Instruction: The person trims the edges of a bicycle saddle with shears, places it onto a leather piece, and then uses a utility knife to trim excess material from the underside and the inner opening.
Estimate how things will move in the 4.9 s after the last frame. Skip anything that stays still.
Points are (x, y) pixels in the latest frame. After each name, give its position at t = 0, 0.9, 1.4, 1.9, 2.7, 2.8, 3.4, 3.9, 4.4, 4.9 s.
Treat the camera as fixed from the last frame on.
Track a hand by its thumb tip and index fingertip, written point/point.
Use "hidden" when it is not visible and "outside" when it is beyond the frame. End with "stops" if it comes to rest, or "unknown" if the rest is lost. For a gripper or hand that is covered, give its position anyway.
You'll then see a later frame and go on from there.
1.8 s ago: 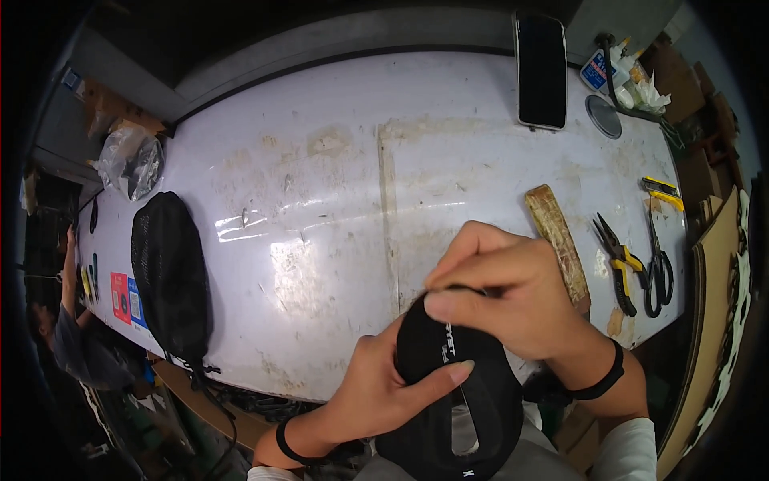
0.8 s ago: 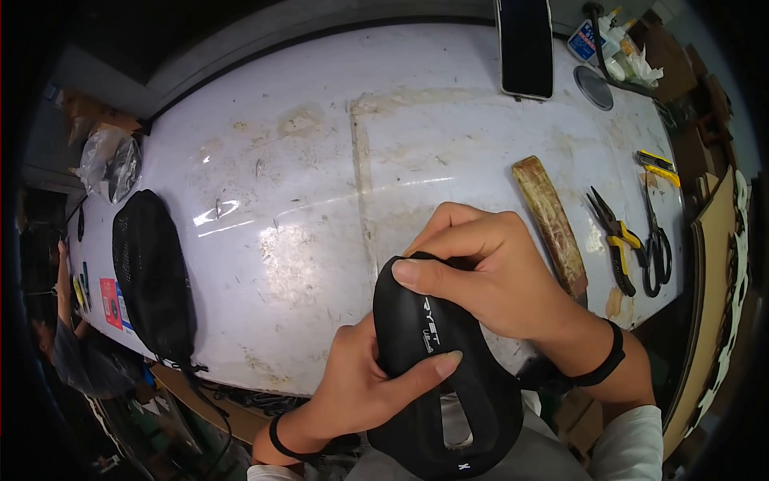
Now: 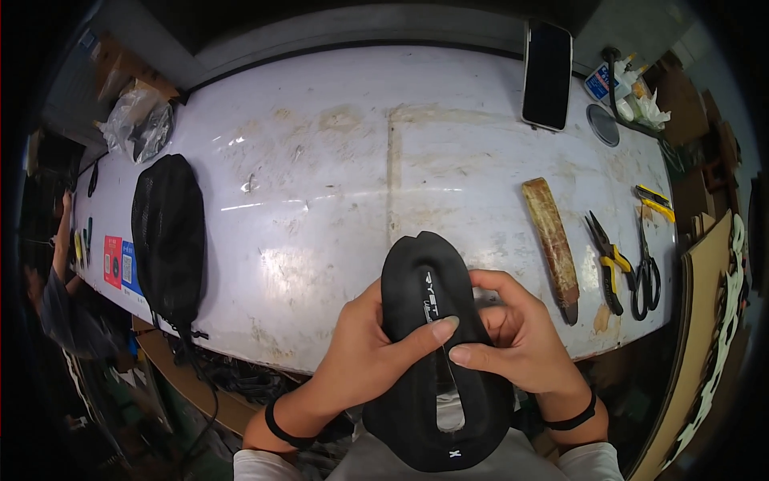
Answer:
black bicycle saddle with leather cover: (437, 355) (437, 355) (433, 354) (428, 354) (404, 322) (402, 321) (402, 306) (404, 300) (391, 304) (395, 319)
left hand: (450, 322)/(440, 286) (449, 349)/(427, 276) (442, 339)/(423, 272) (428, 310)/(405, 255) (348, 417)/(306, 363) (327, 410)/(287, 379) (436, 390)/(437, 337) (435, 396)/(432, 334) (438, 404)/(437, 333) (437, 406)/(448, 339)
right hand: (455, 348)/(461, 276) (463, 319)/(473, 340) (458, 345)/(467, 317) (450, 369)/(473, 286) (513, 276)/(503, 228) (504, 279)/(493, 232) (493, 283)/(485, 241) (474, 263)/(463, 238) (404, 254)/(419, 243) (432, 287)/(440, 275)

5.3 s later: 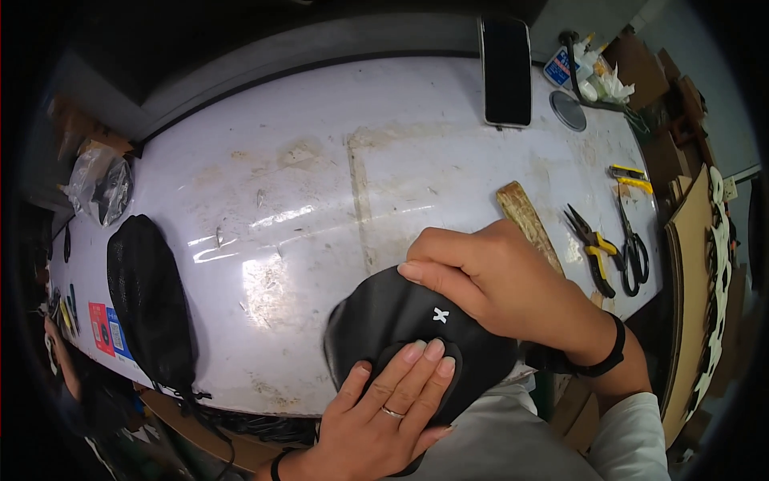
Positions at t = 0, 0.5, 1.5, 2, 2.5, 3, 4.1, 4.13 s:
black bicycle saddle with leather cover: (415, 343) (406, 342) (411, 338) (412, 344) (432, 381) (427, 386) (391, 344) (384, 347)
right hand: (412, 273)/(430, 272) (415, 283)/(426, 276) (417, 265)/(425, 252) (437, 302)/(422, 246) (507, 405)/(519, 311) (460, 339)/(467, 321) (481, 317)/(477, 283) (473, 326)/(470, 289)

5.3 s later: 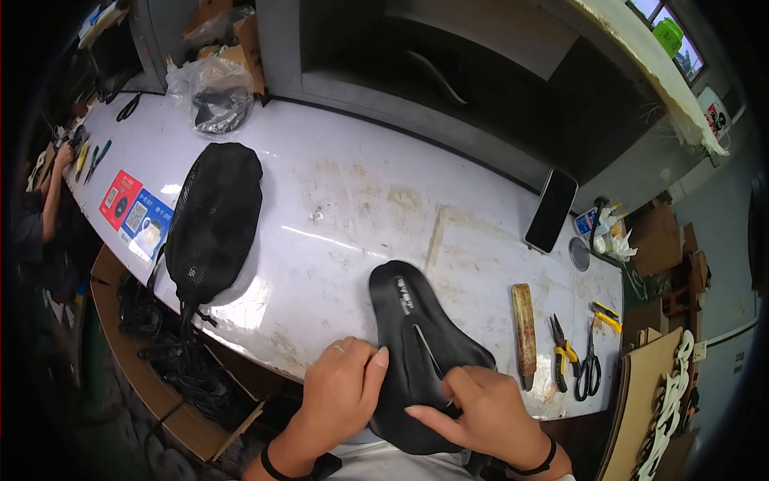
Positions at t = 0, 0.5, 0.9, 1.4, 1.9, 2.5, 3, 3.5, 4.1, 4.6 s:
black bicycle saddle with leather cover: (423, 361) (428, 347) (425, 351) (431, 356) (444, 363) (423, 367) stops
left hand: (383, 354)/(374, 363) (389, 339)/(374, 353) (391, 340)/(373, 350) (390, 348)/(385, 349) (400, 384)/(395, 360) (373, 432)/(391, 424) (382, 436)/(406, 417) stops
right hand: (414, 409)/(453, 393) (433, 380)/(448, 384) (432, 380)/(444, 383) (431, 381)/(443, 386) (413, 397)/(437, 405) (407, 392)/(438, 409) (440, 397)/(452, 387) (465, 359)/(482, 333) (469, 349)/(476, 335) (471, 362)/(468, 341)

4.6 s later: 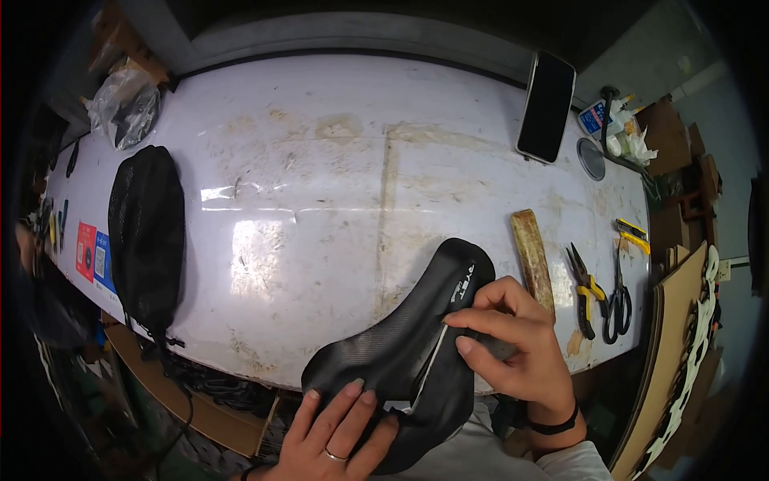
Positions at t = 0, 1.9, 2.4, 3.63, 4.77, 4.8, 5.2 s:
black bicycle saddle with leather cover: (402, 355) (402, 354) (396, 335) (458, 353) (428, 397) stops
yellow and black long-nose pliers: (586, 290) (586, 290) hidden (586, 391) (490, 381) (489, 381) (478, 378)
left hand: (372, 438)/(395, 420) (417, 373)/(415, 348) (446, 361)/(439, 308) (472, 390)/(476, 340) (439, 418)/(442, 366) (438, 416)/(442, 365) (433, 404)/(440, 360)

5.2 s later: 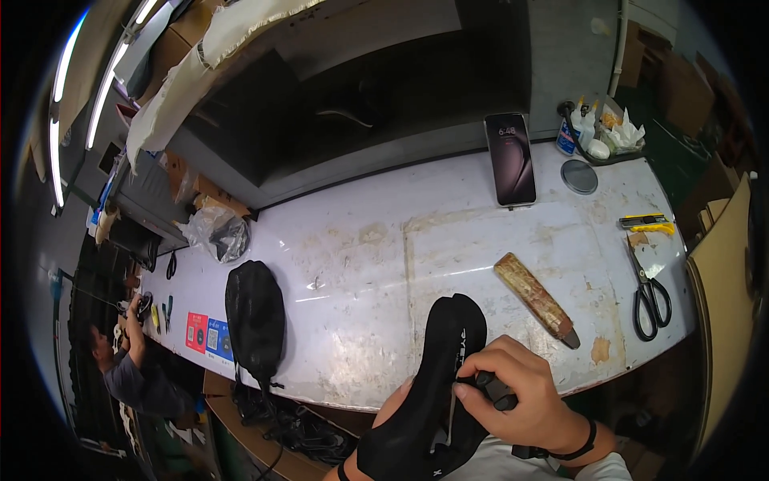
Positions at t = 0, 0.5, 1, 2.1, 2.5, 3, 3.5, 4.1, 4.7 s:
black bicycle saddle with leather cover: (430, 397) (427, 394) (423, 398) (440, 370) (435, 370) (435, 371) (439, 374) (451, 374) (448, 377)
yellow and black long-nose pliers: (495, 390) (496, 403) (512, 421) (460, 440) (449, 441) (449, 443) (506, 374) (511, 372) (505, 377)
left hand: (441, 402)/(453, 373) (456, 406)/(459, 372) (428, 412)/(435, 372) (478, 399)/(478, 356) (467, 391)/(473, 357) (467, 392)/(477, 357) (485, 409)/(480, 367) (492, 407)/(487, 388) (490, 415)/(483, 396)
right hand: (462, 386)/(465, 368) (472, 397)/(455, 376) (487, 415)/(464, 395) outside/(475, 438) outside/(466, 438) outside/(473, 439) (628, 345)/(574, 383) (619, 371)/(565, 394) (611, 387)/(559, 406)

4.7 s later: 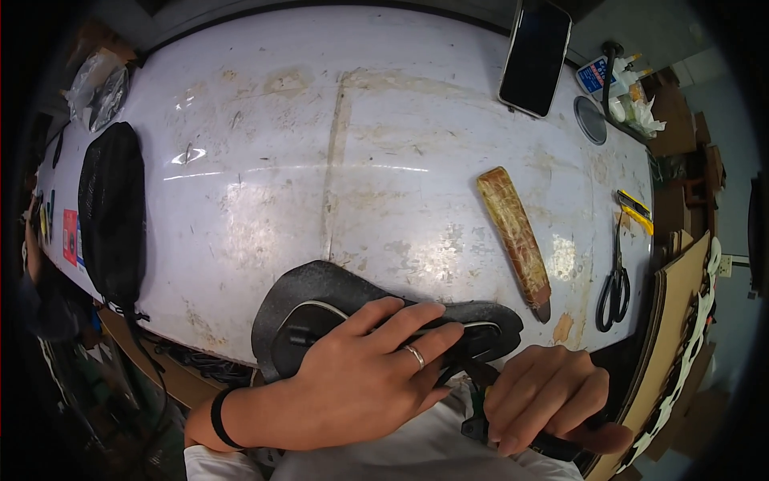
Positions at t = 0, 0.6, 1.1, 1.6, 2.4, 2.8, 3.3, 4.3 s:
yellow and black long-nose pliers: (495, 385) (487, 384) (504, 378) (486, 391) (489, 457) (530, 376) (511, 370) (519, 366)
left hand: (432, 397)/(424, 369) (432, 395)/(427, 368) (433, 393)/(426, 370) (426, 401)/(428, 373) (430, 391)/(426, 374) (437, 396)/(446, 360) (426, 390)/(436, 350) (427, 396)/(431, 351)
right hand: (638, 434)/(556, 430) (625, 449)/(549, 430) (655, 385)/(577, 407) (606, 474)/(541, 430) outside/(516, 447) (660, 394)/(596, 400) (639, 401)/(577, 396) (657, 369)/(589, 384)

